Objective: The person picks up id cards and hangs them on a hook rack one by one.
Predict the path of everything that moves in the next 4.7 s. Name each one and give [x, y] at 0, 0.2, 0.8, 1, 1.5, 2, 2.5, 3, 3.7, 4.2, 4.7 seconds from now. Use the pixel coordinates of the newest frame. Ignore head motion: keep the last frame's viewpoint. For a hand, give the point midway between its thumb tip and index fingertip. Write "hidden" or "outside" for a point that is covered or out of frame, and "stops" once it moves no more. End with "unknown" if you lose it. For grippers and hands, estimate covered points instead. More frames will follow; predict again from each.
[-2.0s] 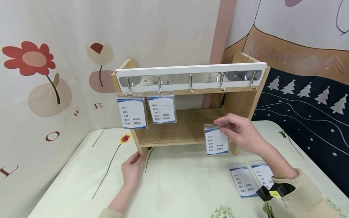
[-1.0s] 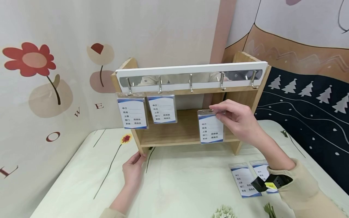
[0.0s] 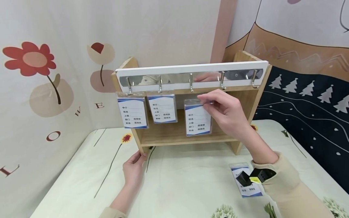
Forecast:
blue and white ID card: [198, 117] [195, 116] [191, 111] [191, 110] [193, 110] [193, 112] [192, 108] stops
right hand: [198, 103] [194, 101] [192, 93] [192, 92] [192, 91] [192, 91] [194, 92] [202, 101] [216, 125] [225, 141] [232, 159]

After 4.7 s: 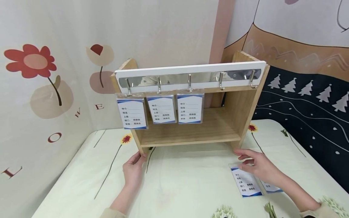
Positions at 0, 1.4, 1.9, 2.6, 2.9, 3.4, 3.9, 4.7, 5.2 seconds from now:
blue and white ID card: [246, 180] [246, 180] [245, 180] [246, 180] [245, 178] [243, 175] [240, 171] [236, 164] [235, 156]
right hand: [231, 159] [236, 167] [235, 168] [237, 167] [236, 163] [237, 158] [236, 155] [234, 149] [234, 141]

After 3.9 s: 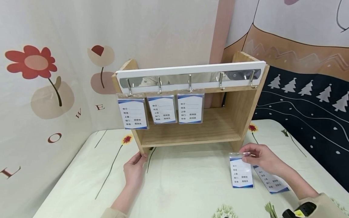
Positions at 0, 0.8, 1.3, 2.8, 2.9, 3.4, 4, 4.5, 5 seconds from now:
blue and white ID card: [241, 171] [236, 163] [235, 156] [231, 125] [231, 123] [227, 115] [224, 110] stops
right hand: [236, 155] [235, 149] [234, 141] [234, 111] [234, 109] [230, 98] [226, 90] [224, 88] [223, 88]

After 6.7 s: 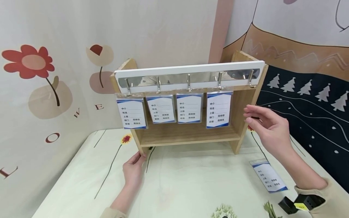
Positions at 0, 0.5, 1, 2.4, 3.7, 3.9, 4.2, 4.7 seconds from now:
right hand: [243, 113] [255, 125] [260, 138] [261, 159] [258, 164] [259, 165] [259, 165] [260, 160]

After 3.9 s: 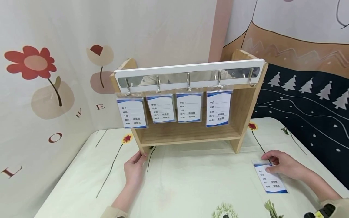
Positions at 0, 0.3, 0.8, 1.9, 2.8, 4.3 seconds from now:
blue and white ID card: [270, 177] [270, 177] [268, 173] [262, 153] [259, 133] [256, 107]
right hand: [259, 164] [260, 164] [260, 158] [260, 137] [261, 118] [258, 85]

